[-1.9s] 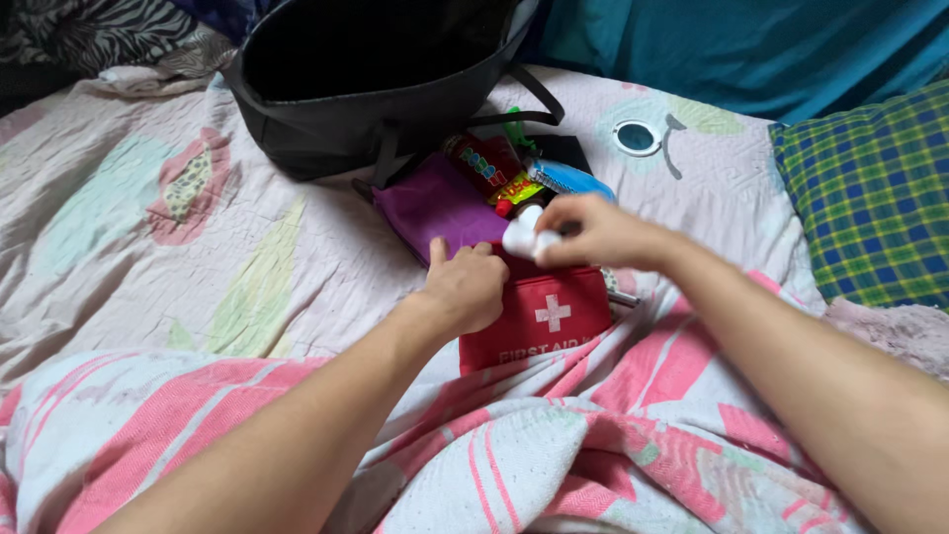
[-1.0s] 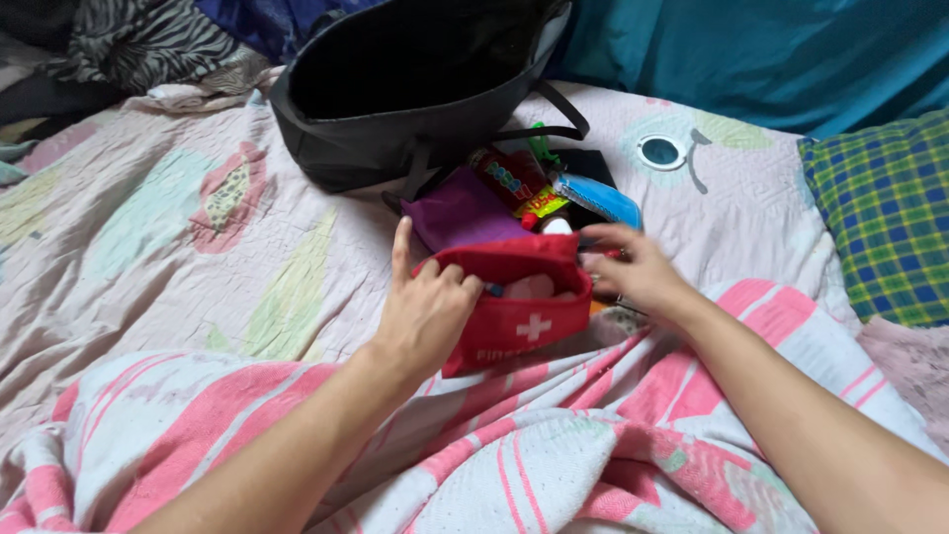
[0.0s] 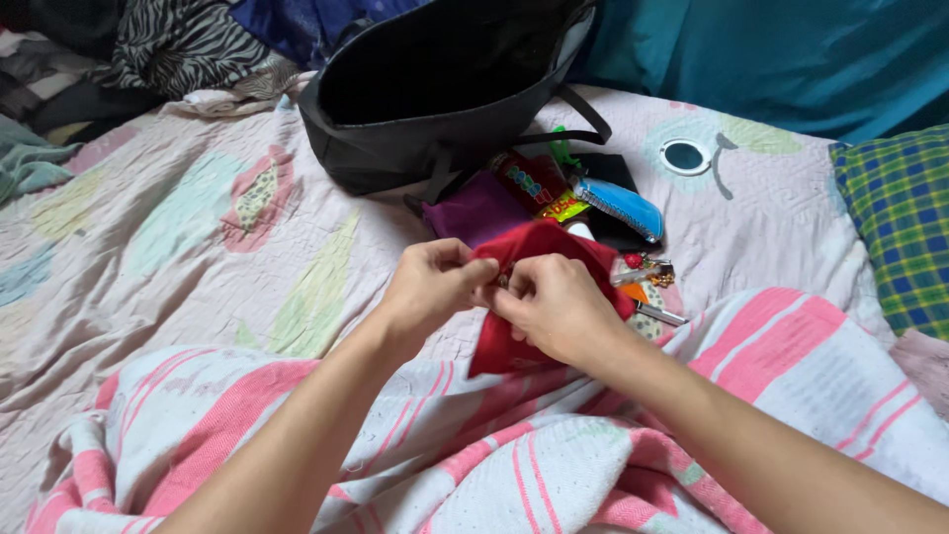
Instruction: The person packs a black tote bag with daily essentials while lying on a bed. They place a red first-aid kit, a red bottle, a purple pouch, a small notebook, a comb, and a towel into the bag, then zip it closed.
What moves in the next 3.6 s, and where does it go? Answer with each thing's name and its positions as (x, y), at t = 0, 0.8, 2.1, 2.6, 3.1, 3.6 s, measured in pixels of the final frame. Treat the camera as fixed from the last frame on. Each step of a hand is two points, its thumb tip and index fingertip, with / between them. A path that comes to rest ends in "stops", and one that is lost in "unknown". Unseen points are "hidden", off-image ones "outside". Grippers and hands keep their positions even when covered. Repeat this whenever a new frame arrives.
red first-aid pouch: (541, 282) (447, 255) outside (373, 205) (282, 222) (269, 169)
black tote bag: (442, 92) (442, 92) (252, 208) (260, 207) (282, 201) (250, 180)
left hand: (487, 264)/(484, 275) (348, 191)/(358, 165) (142, 242)/(109, 116) (80, 111)/(120, 59) (139, 131)/(169, 75) (204, 98)/(178, 58)
right hand: (486, 292)/(508, 311) (537, 235)/(538, 225) outside (368, 198)/(346, 191) (260, 163)/(256, 164) (522, 203)/(519, 187)

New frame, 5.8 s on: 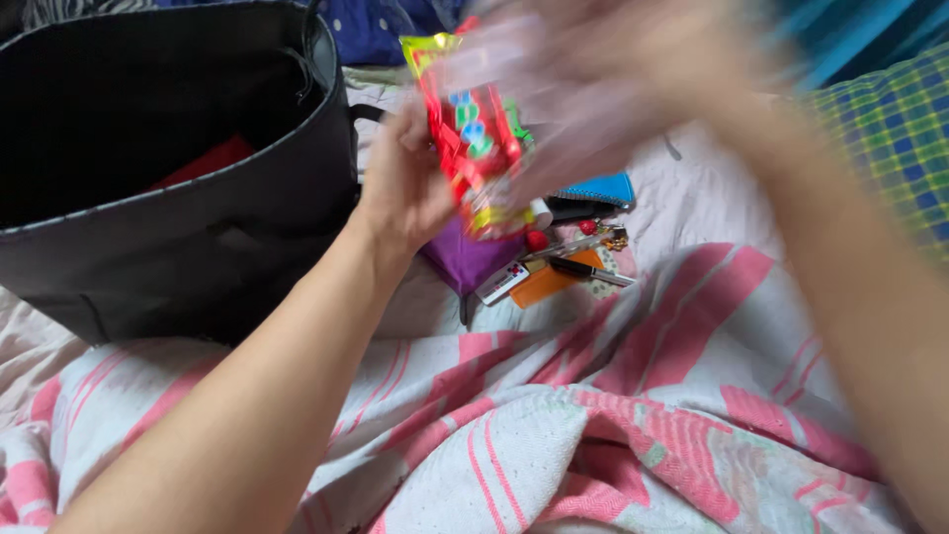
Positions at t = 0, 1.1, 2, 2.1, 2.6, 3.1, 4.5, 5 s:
red and yellow toothpaste sachet: (469, 133) (416, 165) (462, 233) (456, 212) (508, 286) (409, 154) (455, 210) (406, 136)
pale pink cloth: hidden (499, 214) (531, 221) (548, 201) (563, 224) (470, 214) (501, 142) (465, 253)
left hand: (420, 101)/(474, 94) (386, 139)/(412, 135) (452, 243)/(443, 217) (438, 217)/(451, 207) (486, 235)/(501, 237) (421, 157)/(427, 157) (448, 138)/(435, 134) (401, 111)/(372, 120)

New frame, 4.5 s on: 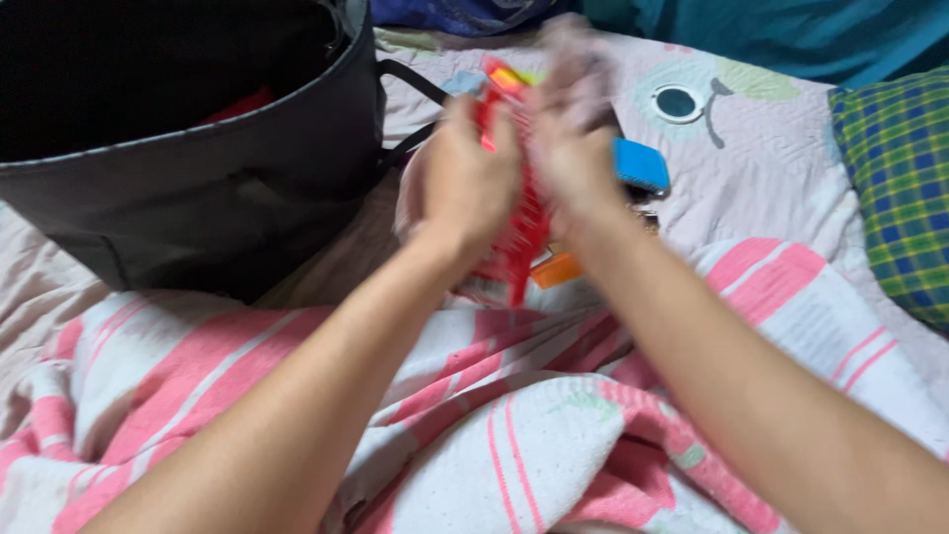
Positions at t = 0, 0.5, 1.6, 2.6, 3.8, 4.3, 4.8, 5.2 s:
black tote bag: (190, 145) (190, 145) (190, 145) (190, 145) (179, 140) (169, 144) (137, 143) (137, 143)
red and yellow toothpaste sachet: (512, 185) (465, 106) (474, 128) (413, 149) hidden hidden hidden hidden
pale pink cloth: (564, 119) (518, 231) (579, 245) (847, 130) hidden (728, 190) stops
orange comb: (558, 270) (558, 270) (558, 270) (558, 270) (558, 270) (558, 270) (586, 204) (563, 232)
black-capped pen: (631, 268) (631, 268) (631, 268) (631, 268) (631, 268) (609, 274) (635, 220) (586, 296)
left hand: (515, 107)/(499, 103) (465, 77)/(433, 86) (468, 57)/(444, 47) (435, 68)/(452, 67) outside outside unknown
right hand: (549, 92)/(543, 81) (548, 142)/(534, 120) (599, 183)/(593, 176) (787, 59)/(821, 24) (236, 31)/(205, 30) (610, 269)/(599, 245) (639, 229)/(634, 211) (612, 247)/(569, 246)

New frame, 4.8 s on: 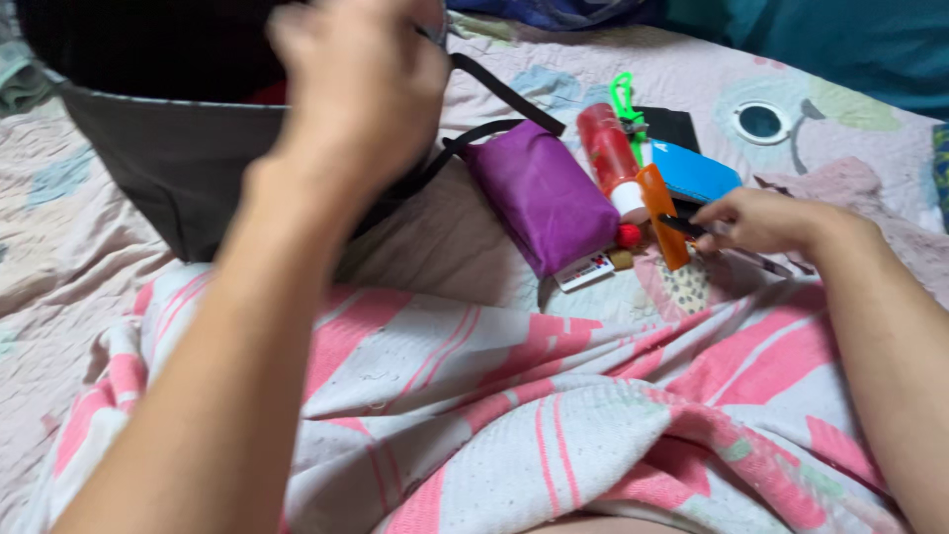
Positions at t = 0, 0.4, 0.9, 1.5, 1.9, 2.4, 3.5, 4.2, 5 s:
red first-aid pouch: (267, 93) (267, 93) (267, 93) (267, 93) (267, 93) (267, 93) (267, 93) (267, 93) (271, 137)
black tote bag: (222, 119) (222, 119) (222, 119) (222, 119) (252, 111) (245, 112) stops
orange comb: (663, 217) (701, 202) stops
black-capped pen: (712, 237) (686, 317) stops
small brass padlock: (618, 260) (618, 260) (598, 203) (513, 137) (503, 26) (550, 72) (573, 151) (542, 139) (564, 158)
right hand: (702, 244)/(697, 224) (673, 260)/(626, 254) (597, 221)/(592, 225) (520, 120)/(499, 130) outside (556, 34)/(532, 71) (595, 72)/(522, 114) (552, 119)/(532, 138) (568, 139)/(531, 124)

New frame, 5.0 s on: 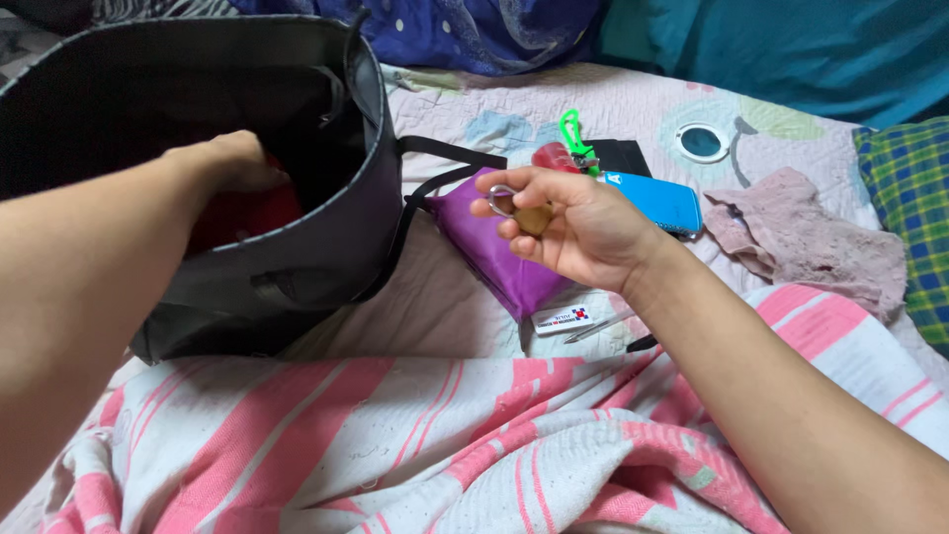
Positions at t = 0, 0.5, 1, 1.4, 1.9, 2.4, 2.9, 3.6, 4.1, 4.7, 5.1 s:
red first-aid pouch: (245, 212) (299, 108) (589, 172) (476, 346) (476, 344) (467, 342) (476, 342) (477, 306) (485, 314) (515, 282) (513, 281)
small brass padlock: (523, 212) (540, 192) hidden hidden hidden (534, 251) hidden hidden hidden hidden (533, 229)
left hand: (293, 180)/(278, 166) (295, 87)/(293, 74) outside (479, 230)/(469, 242) (471, 229)/(474, 240) (479, 257)/(472, 251) (473, 246)/(482, 243) (480, 201)/(490, 195) (480, 227)/(488, 210) (476, 237)/(501, 209) (480, 213)/(492, 215)
right hand: (524, 197)/(489, 185) (537, 169)/(519, 158) (673, 39)/(645, 38) (499, 257)/(496, 245) (497, 269)/(505, 263) (531, 234)/(516, 231) (498, 263)/(507, 254) (514, 236)/(516, 222) (478, 420)/(479, 410) (557, 216)/(541, 205) (537, 233)/(513, 207)

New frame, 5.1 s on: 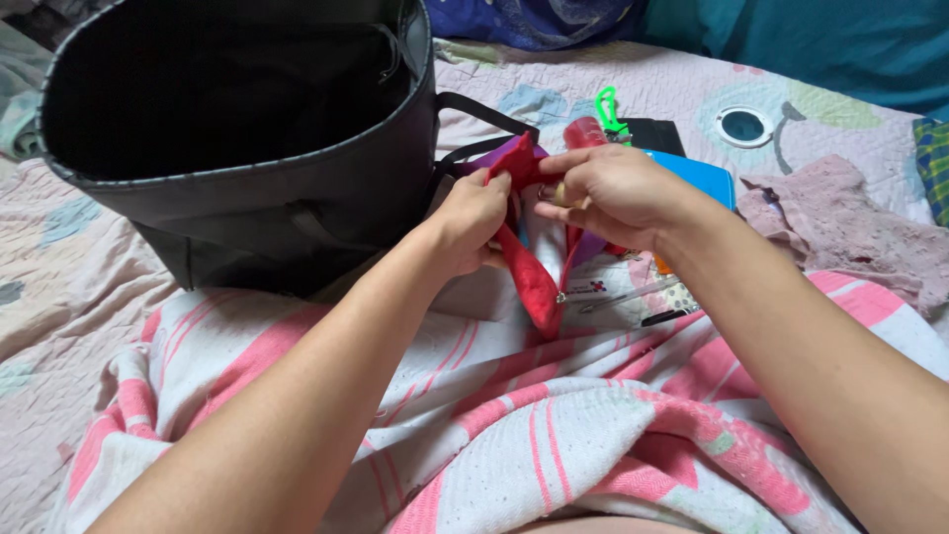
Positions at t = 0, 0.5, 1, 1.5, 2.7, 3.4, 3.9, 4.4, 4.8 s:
red first-aid pouch: (534, 245) (520, 238) (517, 218) (545, 230) (328, 143) stops
purple pouch: (504, 159) (504, 159) (504, 159) (504, 159) (504, 159) (537, 191) (509, 294) (513, 268) (525, 268)
white card with red logo: (586, 288) (586, 288) (586, 288) (586, 288) (586, 288) (586, 288) (575, 288) (615, 210) (580, 130)
left hand: (504, 175)/(516, 180) (479, 161)/(506, 180) (522, 228)/(521, 236) (487, 253)/(503, 232) (255, 98)/(264, 95) (487, 260)/(491, 251) (528, 271)/(451, 205) (530, 232)/(507, 170) (551, 111)/(558, 109)
right hand: (562, 196)/(538, 170) (552, 239)/(547, 238) (517, 249)/(516, 255) (591, 158)/(598, 161) (497, 85)/(498, 59) (585, 206)/(595, 207) (576, 304)/(569, 273) (633, 214)/(623, 219) (613, 177)/(631, 110)

